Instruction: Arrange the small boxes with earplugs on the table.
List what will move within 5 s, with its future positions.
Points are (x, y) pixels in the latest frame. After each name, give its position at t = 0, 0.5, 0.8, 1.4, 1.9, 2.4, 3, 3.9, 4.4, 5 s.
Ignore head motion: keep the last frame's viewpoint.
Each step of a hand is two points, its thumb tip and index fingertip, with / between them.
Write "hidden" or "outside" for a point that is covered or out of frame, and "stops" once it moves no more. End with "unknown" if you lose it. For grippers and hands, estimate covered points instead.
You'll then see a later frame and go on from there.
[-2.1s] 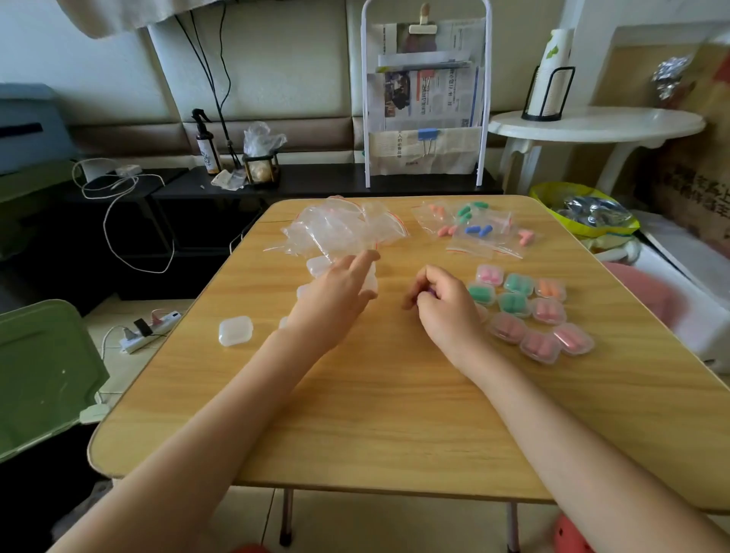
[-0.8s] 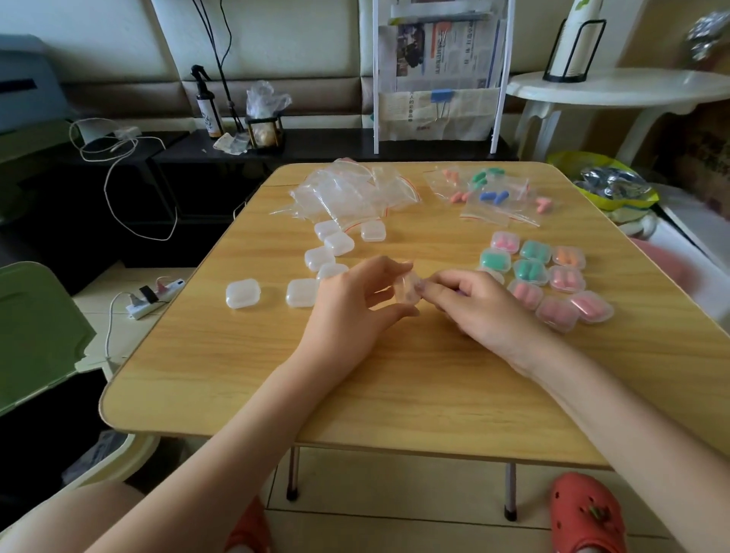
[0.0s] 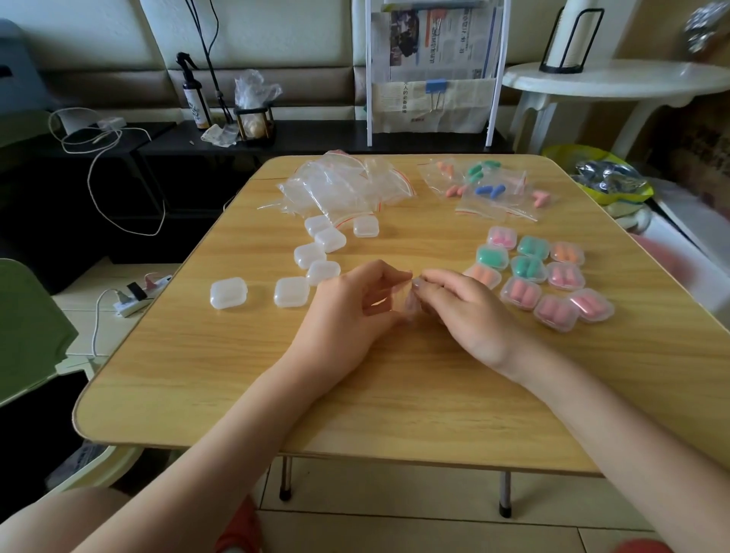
small clear plastic box: (407, 300) (404, 297) (409, 298) (402, 284) (399, 293) (420, 305) (397, 280) (400, 279) (405, 285) (405, 283)
pair of purple earplugs: hidden hidden hidden (456, 293) (441, 306) (473, 281) (457, 270) (427, 285) (410, 292) (410, 284)
left hand: (411, 315)/(409, 284) (416, 311)/(409, 282) (414, 303)/(406, 288) (398, 269)/(400, 270) (393, 280)/(391, 278) (414, 304)/(417, 287) (410, 298)/(394, 270) (410, 294)/(418, 272) (409, 298)/(419, 272) (399, 301)/(421, 273)
right hand: (407, 275)/(409, 305) (405, 275)/(410, 308) (409, 281)/(418, 314) (409, 281)/(401, 275) (402, 294)/(416, 302) (440, 259)/(428, 271) (439, 277)/(421, 258) (413, 293)/(408, 275) (408, 301)/(401, 269) (424, 273)/(409, 256)

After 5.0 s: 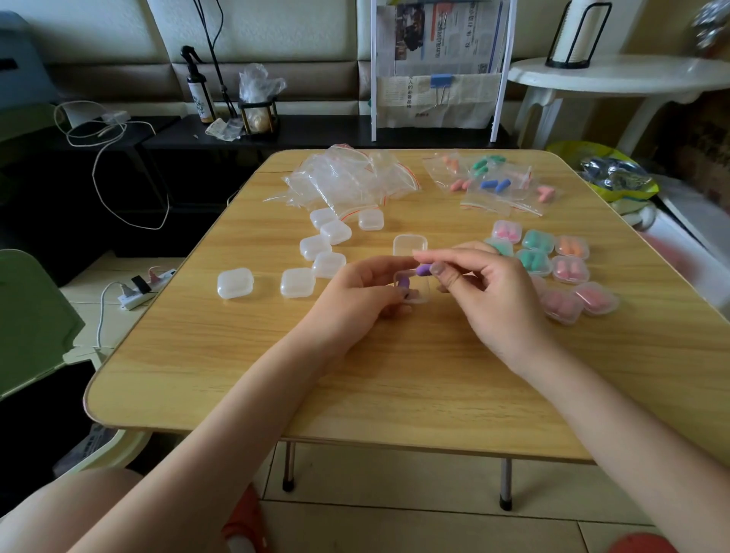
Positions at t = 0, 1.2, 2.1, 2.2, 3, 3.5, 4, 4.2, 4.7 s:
small clear plastic box: (411, 274) (412, 274) (417, 274) (419, 277) (416, 273) (445, 247) (460, 261) stops
pair of purple earplugs: (415, 275) (414, 287) (422, 285) (423, 285) (416, 271) (446, 247) hidden hidden hidden
left hand: (404, 292)/(427, 264) (410, 294)/(423, 263) (418, 295)/(398, 272) (421, 296)/(402, 270) (413, 280)/(400, 272) (394, 289)/(400, 269) (401, 292)/(414, 287) (400, 294)/(414, 288) (383, 280)/(395, 274)
right hand: (429, 264)/(415, 247) (422, 276)/(419, 268) (432, 263)/(420, 224) (434, 263)/(413, 233) (416, 276)/(405, 263) (446, 259)/(444, 233) (458, 264)/(456, 253) (449, 264)/(450, 264) (432, 235)/(430, 244)

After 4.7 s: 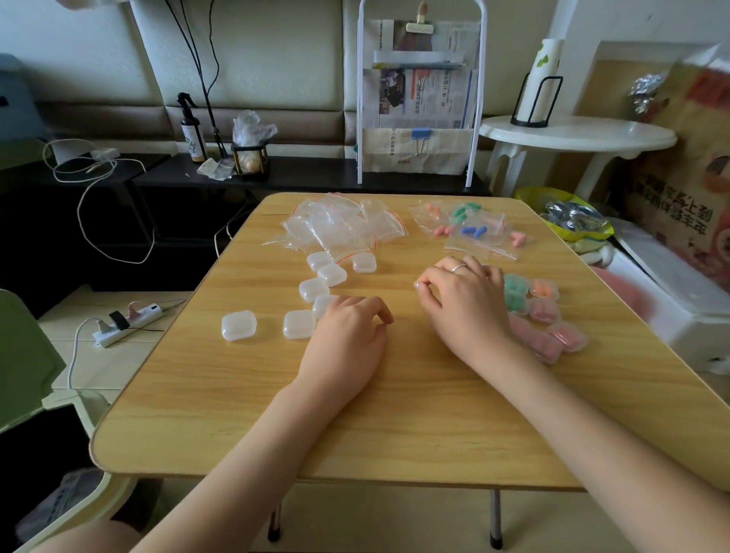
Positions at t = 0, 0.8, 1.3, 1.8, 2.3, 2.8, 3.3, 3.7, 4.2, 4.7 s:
small clear plastic box: (364, 262) (364, 262) (362, 256) (366, 324) (389, 321) stops
pair of blue earplugs: (474, 231) (402, 276) (358, 303) (344, 297) (414, 323) (419, 343) (422, 343) (416, 341) (405, 320) (370, 310)
small clear zip bag: (472, 238) (474, 222) (346, 279) (336, 268) (416, 295) (426, 313) (426, 315) (429, 310) (419, 297) (403, 298)
small clear zip bag: (348, 244) (348, 244) (353, 255) (353, 312) (322, 283) (320, 292) (323, 296) (334, 206) (352, 231) (352, 231)
left hand: (379, 321)/(390, 315) (363, 318)/(372, 314) (352, 270)/(350, 260) (322, 260)/(327, 267) (390, 317)/(403, 302) (341, 298)/(346, 292) (324, 290)/(322, 280) (339, 223)/(345, 213) (408, 302)/(394, 301) (374, 283)/(355, 267)
right hand: (422, 279)/(421, 287) (473, 238)/(464, 242) (371, 238)/(352, 243) (365, 335)/(361, 306) (410, 289)/(415, 280) (420, 308)/(431, 287) (422, 307)/(435, 291) (423, 311)/(444, 272) (451, 287)/(449, 287) (436, 299)/(435, 285)

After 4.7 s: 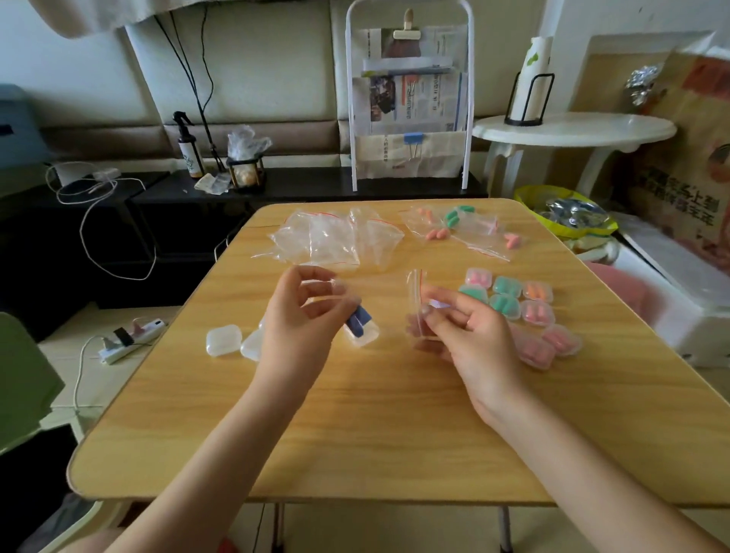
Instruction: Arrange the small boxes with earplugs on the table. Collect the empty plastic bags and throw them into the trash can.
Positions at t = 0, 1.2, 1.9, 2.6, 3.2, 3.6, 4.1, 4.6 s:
pair of blue earplugs: (357, 320) hidden (437, 336) (389, 300) (385, 327) (389, 325) (383, 329) (387, 331)
small clear zip bag: (388, 308) (408, 314) (418, 319) (406, 300) (400, 322) (402, 324) (397, 328) (402, 323)
left hand: (355, 294)/(335, 278) (395, 326)/(392, 350) (384, 319)/(378, 351) (358, 301)/(365, 300) (376, 310)/(380, 318) (375, 313)/(349, 312) (369, 313)/(339, 317) (372, 317)/(366, 313)
right hand: (421, 307)/(419, 293) (398, 330)/(409, 356) (422, 321)/(436, 327) (402, 320)/(406, 273) (396, 329)/(379, 301) (393, 330)/(380, 299) (382, 341)/(372, 301) (395, 339)/(399, 334)

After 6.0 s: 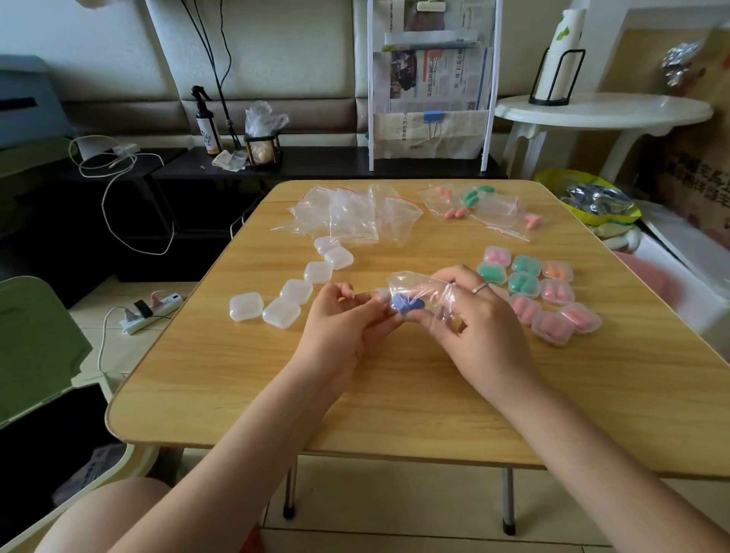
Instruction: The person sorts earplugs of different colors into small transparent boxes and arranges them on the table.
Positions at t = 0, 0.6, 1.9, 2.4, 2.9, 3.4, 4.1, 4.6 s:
small clear plastic box: (389, 299) (389, 299) (389, 299) (385, 306) (409, 307) (421, 307) (393, 276) (397, 301)
pair of blue earplugs: (406, 303) (408, 302) (433, 290) (440, 299) (444, 307) (442, 303) (445, 316) (446, 321)
small clear zip bag: (420, 294) (417, 306) (374, 215) stops
left hand: (385, 297)/(356, 289) (371, 284)/(358, 280) (358, 230)/(357, 211) (387, 316)/(385, 285) (402, 335)/(411, 291) (420, 326)/(411, 294) (388, 297)/(387, 291) (386, 307)/(398, 281)
right hand: (408, 304)/(417, 297) (408, 306)/(406, 302) (428, 293)/(416, 280) (431, 303)/(419, 302) (397, 305)/(417, 299) (415, 291)/(413, 313) (406, 313)/(420, 310) (403, 318)/(403, 311)

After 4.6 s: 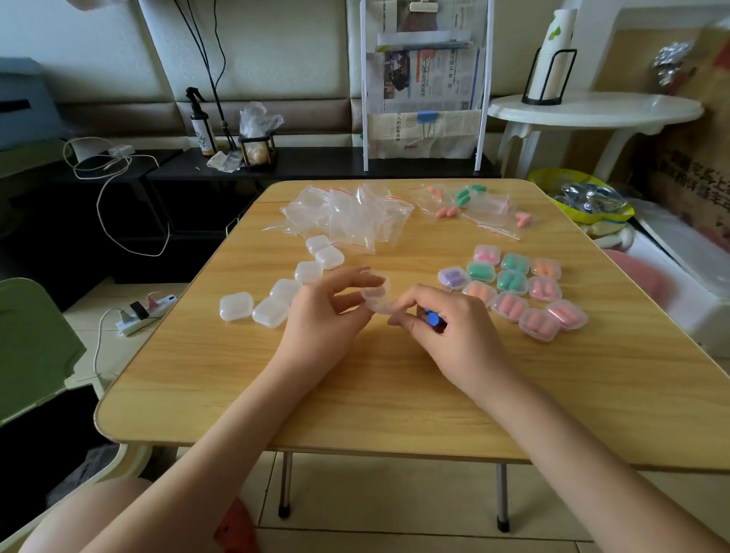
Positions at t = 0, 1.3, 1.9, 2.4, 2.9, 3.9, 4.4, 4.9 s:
small clear plastic box: (380, 299) (374, 291) (398, 329) (386, 295) (387, 291) (390, 294) (385, 283) (380, 279)
pair of blue earplugs: (433, 319) (433, 309) (448, 303) (440, 291) (420, 292) (403, 300) (390, 296) (386, 296)
left hand: (374, 305)/(386, 280) (392, 311)/(369, 288) (406, 331)/(413, 286) (399, 318)/(391, 268) (403, 324)/(394, 271) (405, 323)/(396, 299) (402, 315)/(389, 279) (399, 311)/(384, 285)
right hand: (390, 316)/(390, 309) (399, 299)/(415, 319) (414, 288)/(422, 301) (432, 289)/(410, 263) (407, 291)/(409, 278) (404, 297)/(410, 285) (410, 296)/(402, 283) (405, 301)/(394, 284)

